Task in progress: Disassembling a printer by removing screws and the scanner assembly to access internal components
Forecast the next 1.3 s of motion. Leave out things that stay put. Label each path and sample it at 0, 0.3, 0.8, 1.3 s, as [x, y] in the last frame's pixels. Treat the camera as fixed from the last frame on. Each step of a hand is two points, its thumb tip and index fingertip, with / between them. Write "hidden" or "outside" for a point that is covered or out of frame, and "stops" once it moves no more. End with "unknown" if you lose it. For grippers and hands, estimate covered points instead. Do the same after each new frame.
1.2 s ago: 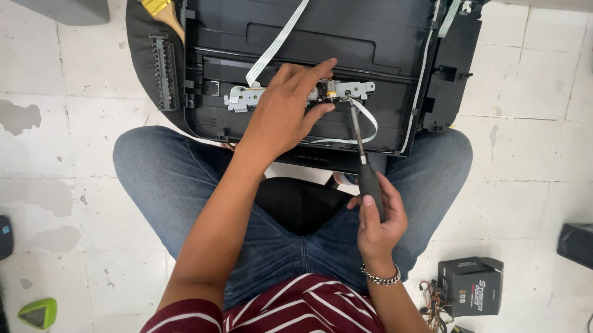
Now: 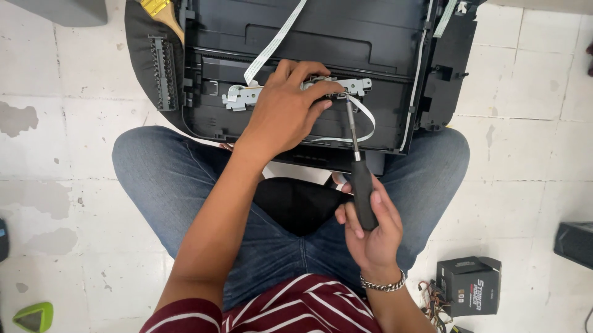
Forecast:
right hand: [375, 194]/[360, 172] [375, 193]/[366, 166] [356, 192]/[369, 161] [346, 188]/[362, 158]

